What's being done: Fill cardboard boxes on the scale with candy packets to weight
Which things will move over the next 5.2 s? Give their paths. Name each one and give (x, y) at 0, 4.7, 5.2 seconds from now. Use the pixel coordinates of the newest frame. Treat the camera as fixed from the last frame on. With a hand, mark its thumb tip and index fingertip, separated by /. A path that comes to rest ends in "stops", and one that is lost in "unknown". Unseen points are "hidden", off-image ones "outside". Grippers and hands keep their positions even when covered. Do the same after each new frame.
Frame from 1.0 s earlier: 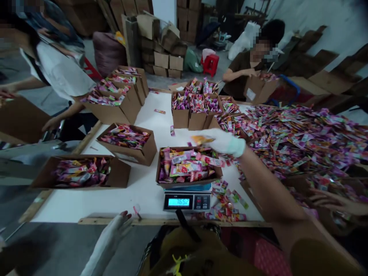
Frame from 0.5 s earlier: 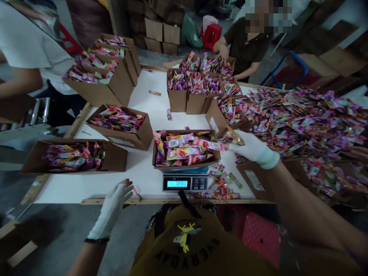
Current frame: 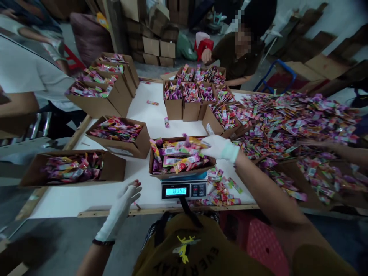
open cardboard box of candy: (181, 157) (181, 157) (126, 162)
open cardboard box of candy: (221, 120) hidden (184, 156)
left hand: (136, 183)/(137, 182) (112, 187)/(122, 187) unknown

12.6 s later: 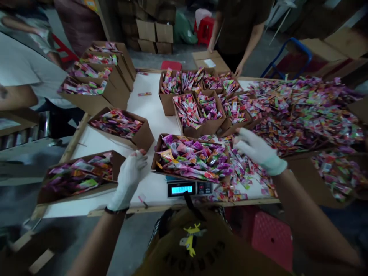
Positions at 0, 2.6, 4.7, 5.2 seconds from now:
open cardboard box of candy: (187, 114) (187, 114) (179, 100) (195, 131)
left hand: (136, 152)/(143, 154) (128, 175)/(129, 172) unknown
right hand: (233, 144)/(232, 133) (255, 152)/(257, 150) (184, 126)/(186, 125) (220, 156)/(218, 155)

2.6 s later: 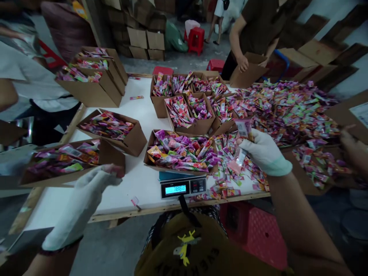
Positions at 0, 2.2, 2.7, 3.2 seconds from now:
open cardboard box of candy: (179, 115) (170, 101) (185, 129) (176, 149)
right hand: (236, 141)/(240, 141) (176, 125)/(178, 124) (209, 150)/(208, 150) (204, 152)/(196, 132)

